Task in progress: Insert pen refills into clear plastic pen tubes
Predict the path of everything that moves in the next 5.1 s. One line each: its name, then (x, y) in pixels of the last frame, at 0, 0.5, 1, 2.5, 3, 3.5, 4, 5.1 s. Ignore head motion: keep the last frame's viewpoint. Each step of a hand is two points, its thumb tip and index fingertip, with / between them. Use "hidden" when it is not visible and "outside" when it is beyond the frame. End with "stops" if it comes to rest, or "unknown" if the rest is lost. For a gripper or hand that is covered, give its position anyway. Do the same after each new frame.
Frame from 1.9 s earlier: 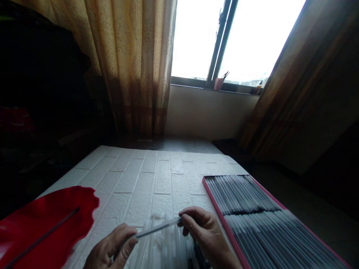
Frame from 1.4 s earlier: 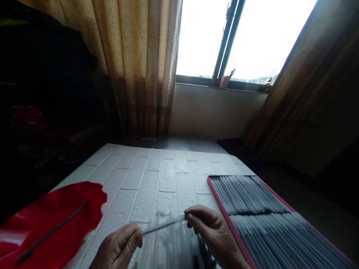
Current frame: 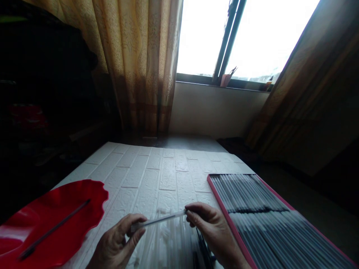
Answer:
left hand: (144, 230)/(144, 224) (144, 231)/(144, 224) (143, 230)/(143, 226) (146, 235)/(147, 221) (144, 231)/(148, 230) (145, 233)/(149, 227) (144, 231)/(150, 233) (144, 233)/(149, 232)
right hand: (185, 212)/(184, 210) (185, 214)/(183, 212) (184, 215)/(183, 212) (183, 212)/(183, 212) (183, 214)/(182, 213) (183, 214)/(182, 213) (202, 213)/(199, 215) (199, 201)/(198, 207)

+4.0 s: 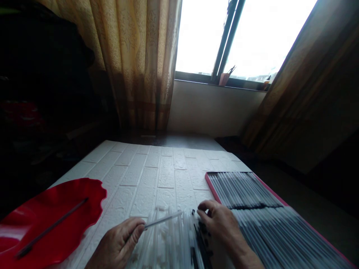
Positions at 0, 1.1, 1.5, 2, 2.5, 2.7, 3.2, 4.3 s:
clear plastic pen tube: (158, 221) (161, 220) (159, 216) (162, 222) (164, 223) (168, 223) (172, 224) hidden
black pen refill: hidden (178, 212) (206, 215) hidden hidden hidden hidden hidden
left hand: (143, 228)/(148, 229) (143, 230)/(148, 229) (143, 227)/(147, 228) (146, 232)/(149, 229) (147, 237)/(152, 235) (149, 238)/(150, 240) (146, 236)/(135, 258) (140, 233)/(131, 256)
right hand: (200, 210)/(197, 212) (197, 198)/(196, 204) (204, 194)/(203, 199) (190, 205)/(187, 217) (185, 203)/(183, 213) (180, 207)/(177, 213) (193, 202)/(193, 208) (175, 210)/(172, 205)

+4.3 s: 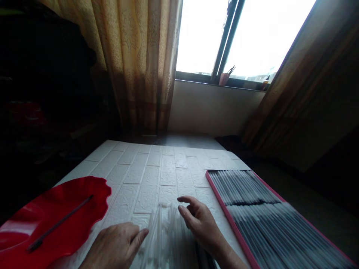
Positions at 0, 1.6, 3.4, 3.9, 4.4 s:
left hand: (144, 229)/(135, 250) (142, 220)/(144, 225) (149, 226)/(149, 235) unknown

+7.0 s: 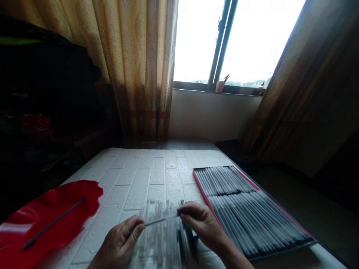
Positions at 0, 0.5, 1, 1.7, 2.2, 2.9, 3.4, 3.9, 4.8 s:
right hand: (178, 215)/(177, 212) (177, 214)/(176, 212) (176, 213)/(176, 213) (176, 215)/(176, 214) (177, 213)/(176, 213) (190, 207)/(186, 204) (196, 218)/(190, 217) (180, 216)/(178, 221) (182, 202)/(179, 203)

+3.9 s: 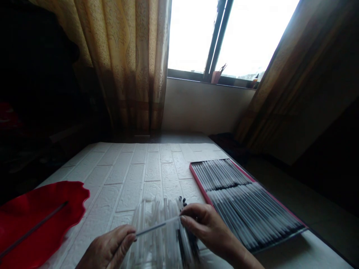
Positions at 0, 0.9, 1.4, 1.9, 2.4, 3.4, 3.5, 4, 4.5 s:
clear plastic pen tube: (156, 226) (155, 230) (155, 233) (153, 236) (146, 250) (178, 217) (194, 202) hidden hidden
right hand: (180, 219)/(179, 225) (182, 203)/(178, 202) (172, 220)/(177, 237) (174, 224)/(178, 239) (172, 241)/(174, 248) (194, 197)/(200, 226) (201, 190)/(205, 217) (182, 211)/(181, 215) (170, 263)/(178, 238)

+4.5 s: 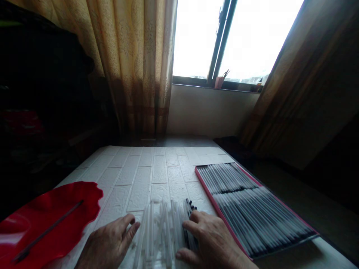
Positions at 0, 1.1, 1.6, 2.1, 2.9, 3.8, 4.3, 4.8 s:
left hand: (134, 223)/(134, 224) (133, 224)/(142, 215) (134, 230)/(139, 218) (144, 248)/(154, 234) (143, 240)/(141, 213) unknown
right hand: (179, 259)/(186, 237) (217, 186)/(222, 184) unknown

